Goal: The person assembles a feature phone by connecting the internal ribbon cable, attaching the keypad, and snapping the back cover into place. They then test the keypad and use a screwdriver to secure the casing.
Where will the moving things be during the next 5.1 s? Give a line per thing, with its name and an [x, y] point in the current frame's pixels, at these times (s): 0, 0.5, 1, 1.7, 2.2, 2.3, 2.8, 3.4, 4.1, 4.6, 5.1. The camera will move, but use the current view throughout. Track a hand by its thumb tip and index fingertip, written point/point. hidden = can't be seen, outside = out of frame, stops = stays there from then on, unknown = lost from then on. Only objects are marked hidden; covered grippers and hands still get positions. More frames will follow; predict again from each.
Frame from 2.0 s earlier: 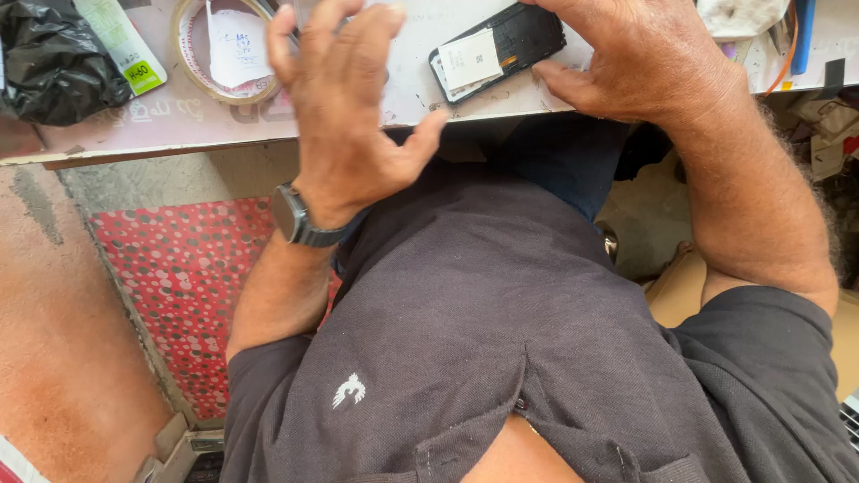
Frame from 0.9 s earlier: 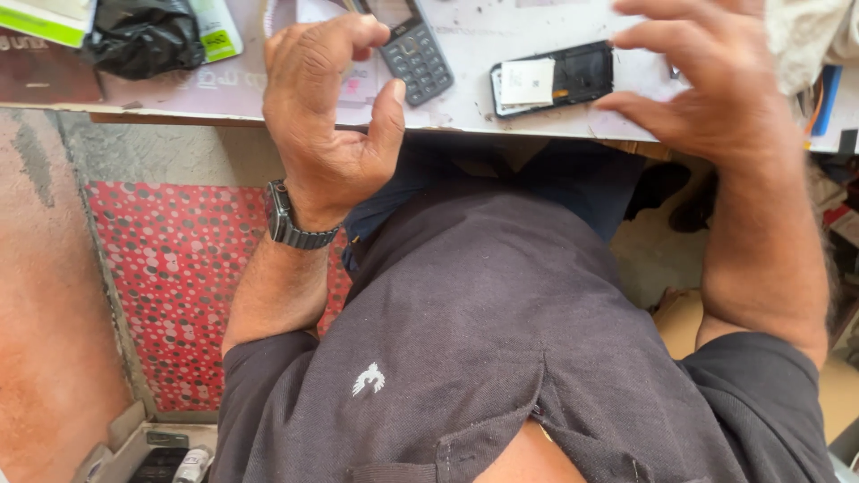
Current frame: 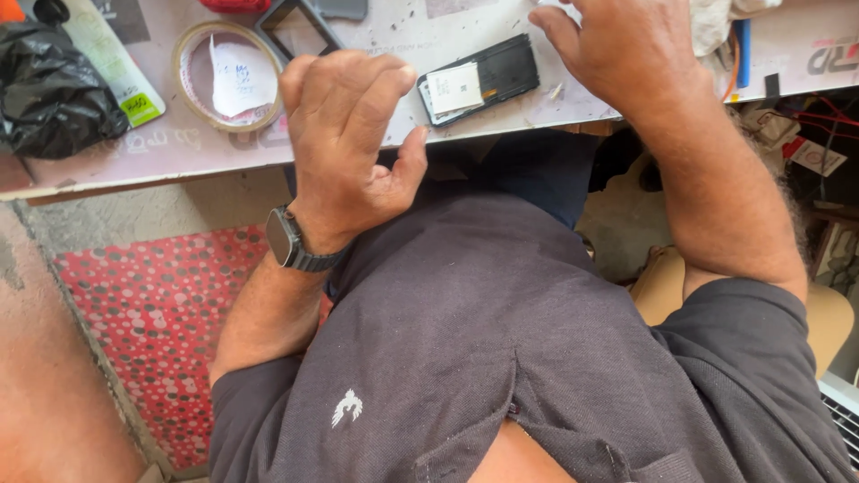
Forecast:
black feature phone body: [479, 81] [479, 81] [486, 77] [495, 91] [498, 137] [494, 140] [491, 131] [484, 131] [482, 134] [486, 133] [486, 127]
left hand: [415, 129]/[410, 74] [455, 122]/[455, 61] [456, 123]/[455, 51] [468, 141]/[462, 68] [466, 136]/[508, 131] [462, 124]/[513, 132] [462, 126]/[505, 123] [461, 126]/[497, 129] [463, 133]/[501, 130] [462, 132]/[501, 125] [450, 117]/[496, 121]

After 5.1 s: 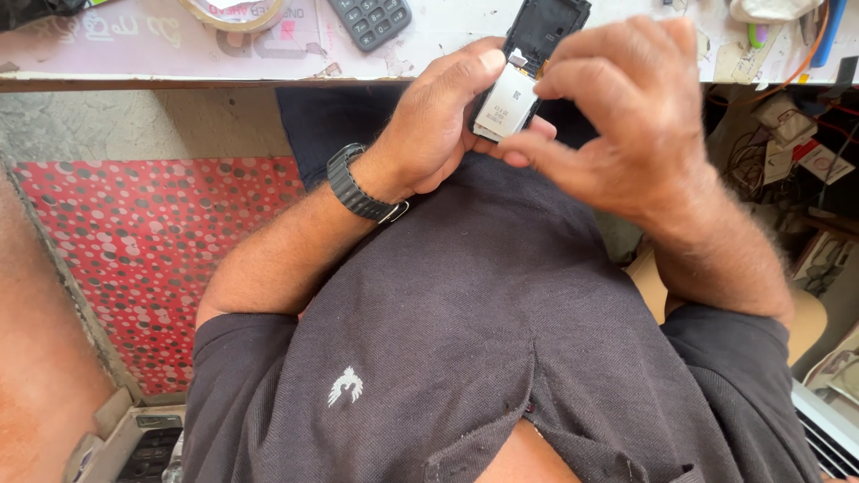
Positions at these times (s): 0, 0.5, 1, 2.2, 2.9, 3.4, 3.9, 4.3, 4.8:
black feature phone body: [526, 70] [530, 66] [534, 65] [531, 70] [523, 81] [523, 73] [520, 70] [518, 50] [523, 58]
left hand: [487, 51]/[537, 65] [491, 56]/[542, 66] [496, 51]/[546, 62] [493, 54]/[545, 59] [511, 72]/[544, 62] [510, 70]/[537, 37] [516, 61]/[536, 34] [515, 40]/[530, 17] [517, 58]/[529, 29]
right hand: [522, 132]/[559, 95] [511, 133]/[537, 96] [551, 118]/[555, 102] [574, 22]/outside [575, 30]/[565, 11] [580, 26]/[566, 37] [579, 12]/[560, 8] [538, 85]/[534, 66] [536, 87]/[536, 75]

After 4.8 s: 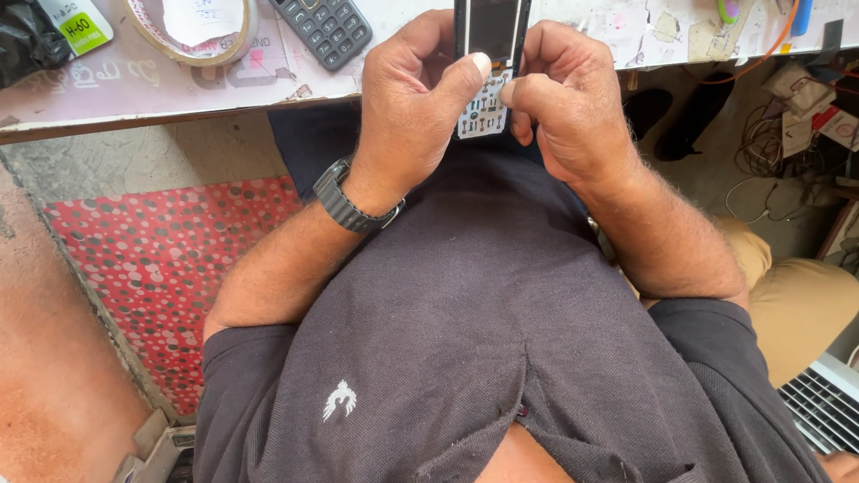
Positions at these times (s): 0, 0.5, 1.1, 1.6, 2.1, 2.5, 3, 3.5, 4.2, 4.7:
black feature phone body: [489, 60] [491, 63] [492, 66] [491, 65] [496, 76] [497, 71] [493, 69] [494, 74] [496, 79] [491, 82]
left hand: [481, 61]/[489, 32] [483, 63]/[490, 37] [483, 69]/[490, 38] [473, 62]/[494, 33] [469, 99]/[493, 39] [475, 104]/[494, 43] [470, 103]/[489, 41] [464, 77]/[489, 42] [468, 103]/[496, 54] [468, 91]/[489, 54]
right hand: [507, 87]/[505, 75] [511, 92]/[505, 78] [515, 95]/[505, 78] [518, 96]/[504, 78] [521, 100]/[506, 77] [518, 95]/[505, 78] [529, 90]/[517, 63] [530, 63]/[528, 42] [524, 102]/[544, 4] [512, 109]/[537, 10]

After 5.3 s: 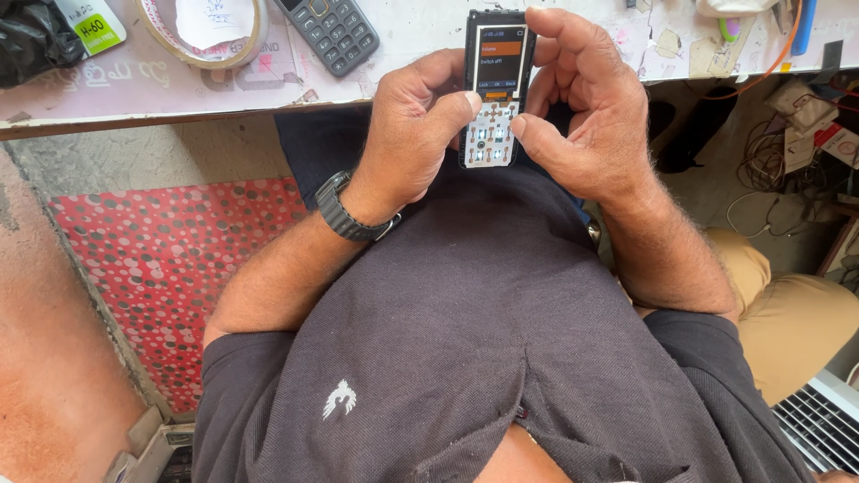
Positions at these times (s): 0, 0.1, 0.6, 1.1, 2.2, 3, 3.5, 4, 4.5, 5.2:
black feature phone body: [495, 90] [497, 90] [484, 83] [335, 114] [263, 119] [376, 62] [384, 47] [394, 35] [404, 34] [435, 50]
grey phone front cover with keypad: [321, 12] [321, 12] [321, 12] [321, 12] [378, 42] [483, 17] [501, 7] [524, 3] outside [512, 38]
left hand: [471, 99]/[493, 58] [471, 97]/[493, 59] [461, 91]/[486, 55] [309, 109]/[334, 63] [228, 120]/[263, 87] [314, 55]/[371, 12] [324, 41]/outside [333, 29]/outside [346, 26]/outside [396, 51]/[440, 6]
right hand: [516, 119]/[540, 24] [516, 118]/[541, 22] [507, 119]/[538, 1] [406, 45]/outside [422, 75]/[406, 28] [504, 27]/[485, 11] [520, 18]/outside [554, 10]/outside outside [537, 80]/[517, 13]

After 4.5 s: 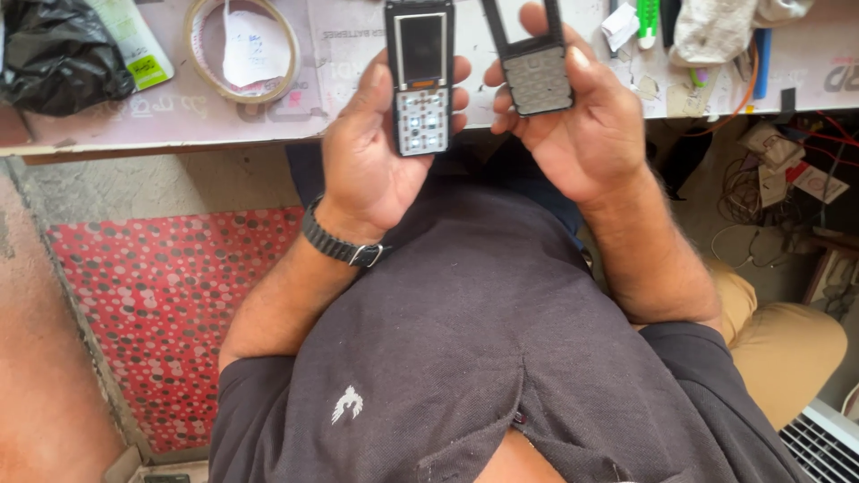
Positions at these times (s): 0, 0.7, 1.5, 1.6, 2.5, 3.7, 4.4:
black feature phone body: [421, 76] [449, 90] [464, 99] stops
grey phone front cover with keypad: [529, 43] [516, 81] [493, 87] [490, 86] [481, 86] stops
left hand: [372, 69]/[422, 40] [416, 90]/[453, 54] [447, 106]/[465, 61] [449, 107]/[466, 58] [453, 111]/[468, 55] [459, 113]/[472, 58] [461, 112]/[471, 59]
right hand: [583, 52]/[532, 26] [540, 116]/[520, 61] [504, 129]/[504, 67] [496, 131]/[503, 67] [485, 133]/[500, 67] [483, 137]/[497, 72] [483, 138]/[494, 76]

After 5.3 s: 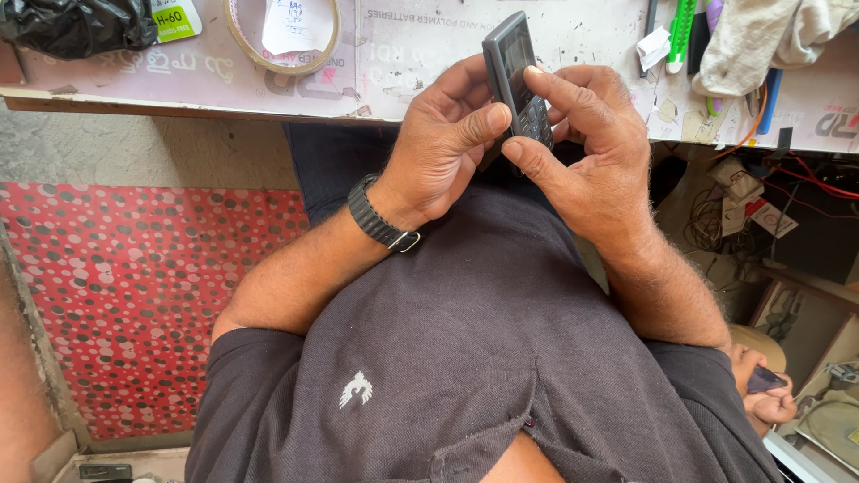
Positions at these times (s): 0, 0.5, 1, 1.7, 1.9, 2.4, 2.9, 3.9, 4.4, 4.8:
black feature phone body: [503, 94] [502, 94] [499, 90] [501, 98] [507, 96] [514, 92] [509, 87] [533, 91] [525, 99] [528, 99]
grey phone front cover with keypad: [519, 87] [517, 86] [514, 83] [516, 91] [520, 91] [529, 86] [523, 83] [528, 106] [522, 114] [523, 117]
left hand: [500, 113]/[511, 59] [500, 116]/[512, 60] [495, 117]/[508, 58] [508, 138]/[481, 25] [516, 138]/[491, 32] [519, 134]/[497, 28] [519, 129]/[494, 25] [501, 107]/[498, 61] [503, 109]/[513, 81] [504, 96]/[510, 78]
right hand: [503, 151]/[534, 83] [499, 156]/[530, 86] [499, 160]/[528, 100] [505, 170]/[535, 107] [515, 170]/[539, 104] [522, 166]/[546, 93] [521, 163]/[535, 95] [563, 119]/[546, 90] [557, 125]/[542, 98] [559, 119]/[539, 101]

